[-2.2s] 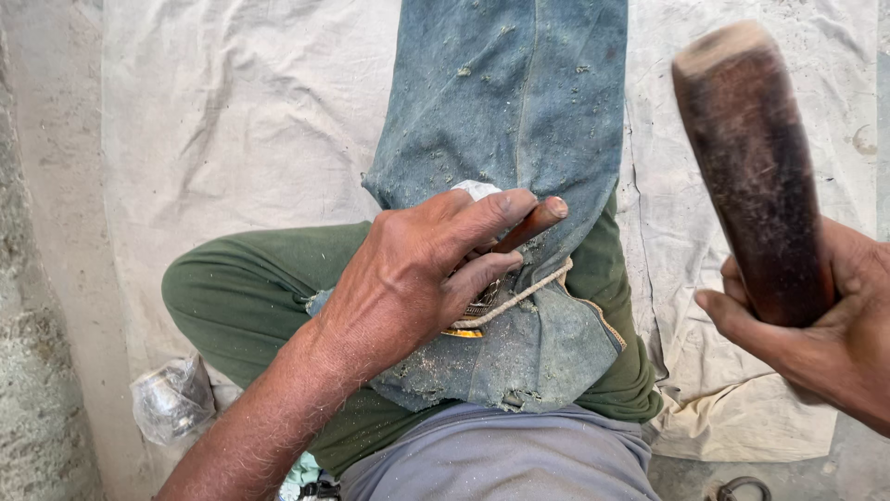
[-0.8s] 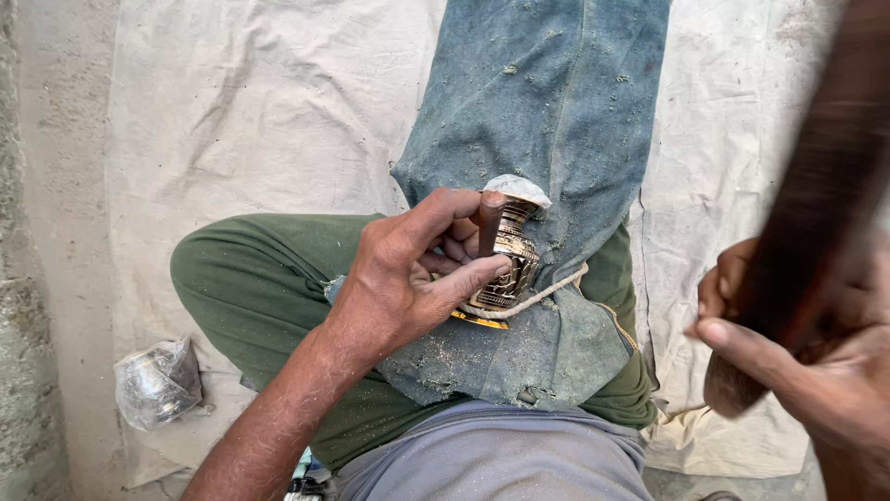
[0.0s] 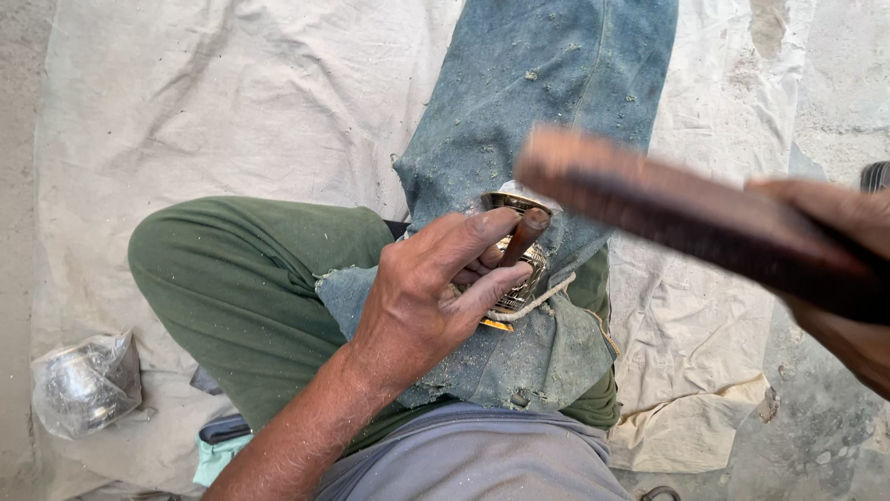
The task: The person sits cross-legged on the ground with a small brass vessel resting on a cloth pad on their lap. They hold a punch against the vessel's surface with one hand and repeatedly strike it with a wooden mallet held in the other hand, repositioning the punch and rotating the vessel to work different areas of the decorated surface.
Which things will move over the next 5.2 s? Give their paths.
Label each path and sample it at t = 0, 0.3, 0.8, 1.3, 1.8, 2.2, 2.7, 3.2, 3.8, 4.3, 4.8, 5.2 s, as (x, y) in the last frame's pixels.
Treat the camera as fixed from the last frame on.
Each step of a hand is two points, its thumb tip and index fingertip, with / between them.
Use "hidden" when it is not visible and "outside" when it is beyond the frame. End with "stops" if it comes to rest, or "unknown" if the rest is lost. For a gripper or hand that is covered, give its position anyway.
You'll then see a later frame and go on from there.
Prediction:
dark wooden mallet: (709, 225) (738, 166) (679, 245) (689, 240) (854, 306) (707, 205) (743, 260) (732, 272) (597, 256) (613, 246) (722, 224) (698, 255)
small brown-handled punch: (521, 239) (517, 233) (504, 245) (509, 245) (494, 224) (528, 235) (536, 252) (539, 247) (457, 235) (488, 230) (530, 229) (544, 242)
left hand: (528, 277)/(522, 213) (521, 277)/(513, 212) (510, 276)/(504, 215) (511, 282)/(516, 218) (507, 265)/(499, 208) (519, 278)/(534, 213) (524, 283)/(546, 225) (524, 281)/(548, 219) (456, 277)/(460, 216) (499, 266)/(498, 209) (517, 262)/(531, 202) (521, 273)/(569, 225)
right hand: (754, 275)/(752, 208) (737, 278)/(727, 224) (736, 291)/(727, 212) (726, 299)/(725, 236) (780, 274)/(825, 232) (740, 286)/(760, 219) (740, 322)/(750, 298) (731, 317)/(738, 286) (572, 344)/(570, 271) (582, 325)/(592, 271) (644, 327)/(674, 280) (653, 354)/(682, 323)

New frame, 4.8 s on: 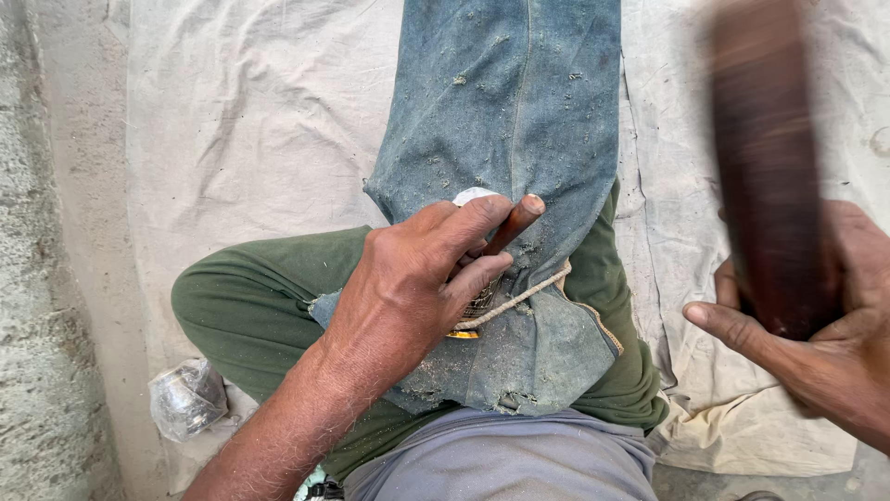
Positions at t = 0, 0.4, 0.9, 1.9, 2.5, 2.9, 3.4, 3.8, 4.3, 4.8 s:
dark wooden mallet: (772, 181) (760, 220) (681, 266) (692, 183) (665, 188) (644, 188) (696, 144) (824, 150) (698, 188) (706, 213)
small brown-handled punch: (512, 227) (525, 239) (520, 241) (504, 225) (496, 229) (501, 227) (504, 223) (501, 226) (501, 231) (515, 232)
left hand: (507, 262)/(506, 200) (509, 274)/(546, 218) (504, 276)/(534, 217) (499, 259)/(498, 197) (496, 260)/(487, 201) (500, 262)/(491, 200) (502, 260)/(495, 202) (500, 261)/(493, 196) (503, 264)/(498, 202) (503, 264)/(508, 208)
right hand: (688, 313)/(719, 255) (716, 341)/(748, 302) (693, 317)/(703, 248) (685, 282)/(693, 222) (681, 267)/(693, 170) (667, 255)/(675, 158) (660, 266)/(658, 176) (720, 278)/(736, 218) (719, 272)/(729, 208) (728, 284)/(745, 230)

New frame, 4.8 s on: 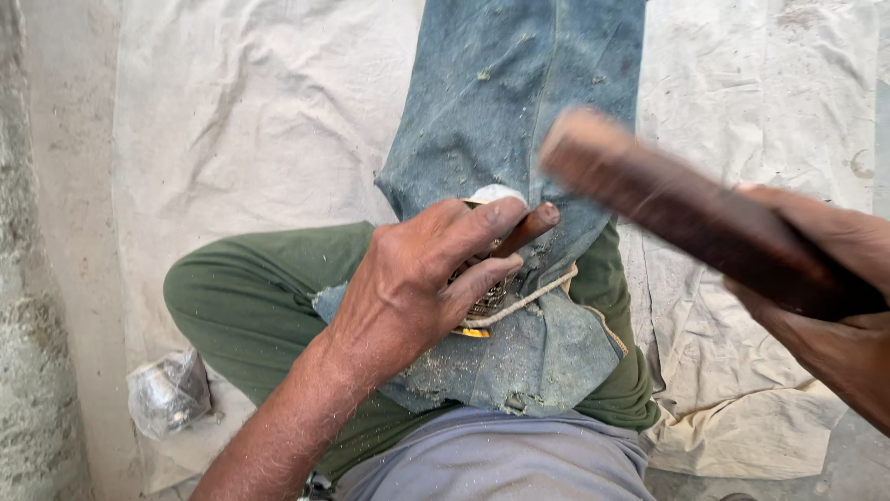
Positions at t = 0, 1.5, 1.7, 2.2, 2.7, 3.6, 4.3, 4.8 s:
dark wooden mallet: (702, 223) (691, 241) (836, 174) (697, 239) (842, 295) (638, 250) (805, 241) (845, 306)
small brown-handled punch: (524, 232) (533, 228) (539, 220) (537, 223) (535, 215) (264, 259) (523, 227) (529, 237)
left hand: (510, 264)/(519, 207) (521, 261)/(549, 194) (524, 258)/(553, 194) (520, 258)/(542, 195) (516, 257)/(529, 183) (278, 269)/(264, 254) (508, 267)/(516, 199) (528, 283)/(543, 212)
right hand: (721, 292)/(739, 241) (725, 280)/(745, 260) (727, 292)/(750, 230) (719, 295)/(740, 286) (792, 257)/(813, 273) (598, 284)/(609, 253) (713, 305)/(770, 240) (752, 293)/(792, 266)

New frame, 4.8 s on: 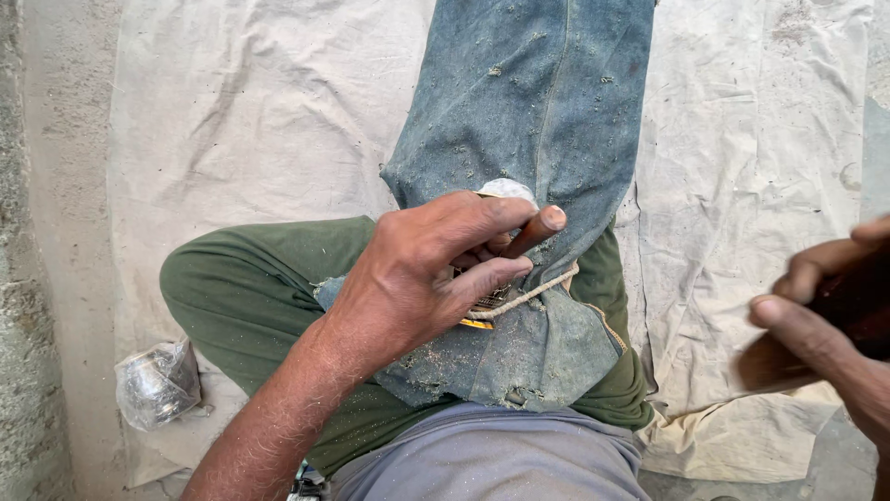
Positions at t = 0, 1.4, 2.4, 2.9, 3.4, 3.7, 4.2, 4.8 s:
dark wooden mallet: (834, 313) (720, 258) (704, 243) (863, 274) (702, 275) (857, 293) (629, 235) (598, 272)
small brown-handled punch: (533, 234) (543, 239) (534, 232) (537, 241) (534, 249) (519, 237) (445, 232) (419, 220)
left hand: (530, 280)/(548, 209) (519, 278)/(543, 216) (518, 273)/(535, 208) (517, 270)/(537, 215) (512, 278)/(533, 220) (517, 276)/(526, 215) (452, 264)/(452, 211) (425, 249)/(418, 196)
right hand: (745, 299)/(783, 273) (714, 312)/(732, 284) (707, 309)/(737, 260) (739, 288)/(758, 279) (730, 319)/(755, 255) (779, 282)/(871, 194) (589, 317)/(595, 257) (539, 318)/(558, 274)

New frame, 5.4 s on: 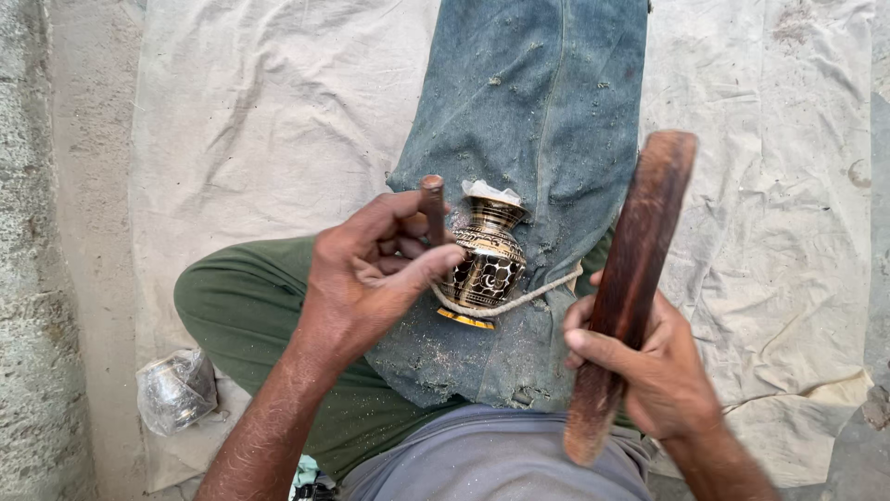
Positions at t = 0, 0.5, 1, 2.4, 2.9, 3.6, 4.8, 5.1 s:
dark wooden mallet: (633, 285) (830, 234) (823, 150) (771, 308) (780, 289) (759, 267) (663, 69) (689, 63)
small brown-handled punch: (434, 213) (516, 212) (527, 219) hidden hidden (474, 227) (478, 218) (484, 219)
left hand: (452, 258)/(439, 206) (518, 258)/(524, 185) (520, 260)/(525, 190) outside outside (486, 268)/(479, 198) (503, 249)/(471, 201) (505, 252)/(472, 194)
right hand: (576, 334)/(591, 281) (720, 309)/(779, 238) (726, 274)/(742, 248) (622, 291)/(658, 287) (601, 296)/(639, 280) (669, 289)/(702, 266) (759, 151)/(723, 83) (758, 154)/(722, 98)

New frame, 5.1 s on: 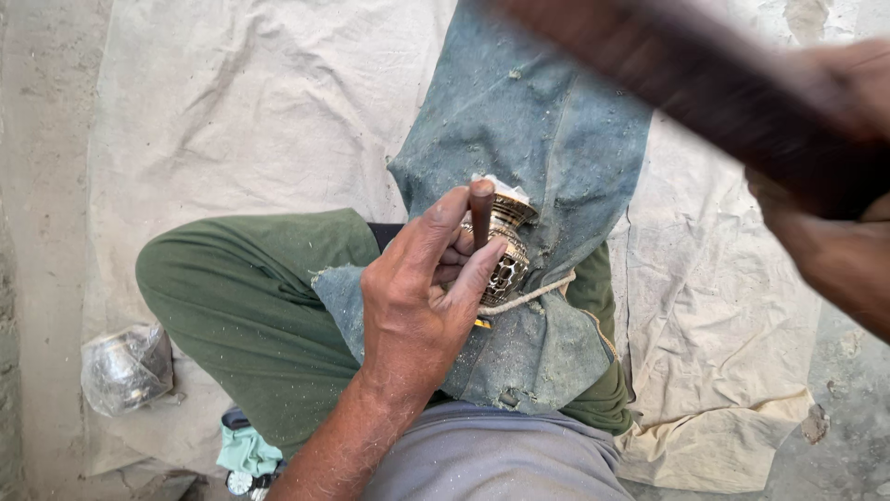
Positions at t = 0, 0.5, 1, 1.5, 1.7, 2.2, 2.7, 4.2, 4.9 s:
dark wooden mallet: (695, 84) (702, 89) (716, 94) (643, 173) (672, 132) (716, 118) (704, 126) (680, 161) (661, 145)
small brown-handled punch: (481, 216) (476, 216) (476, 215) (482, 213) (485, 211) (484, 210) (486, 217) (504, 211) (503, 210)
left hand: (499, 251)/(472, 188) (497, 248)/(468, 185) (497, 250)/(473, 188) (498, 250)/(472, 193) (501, 248)/(478, 196) (499, 246)/(478, 193) (499, 252)/(475, 191) (512, 250)/(494, 186) (513, 252)/(498, 186)
right hand: (750, 179)/(723, 122) (757, 180)/(751, 115) (749, 195)/(751, 130) (733, 194)/(717, 153) (766, 194)/(736, 163) (765, 193)/(771, 129) (746, 208)/(741, 155) (762, 216)/(772, 175) (725, 225)/(729, 168)

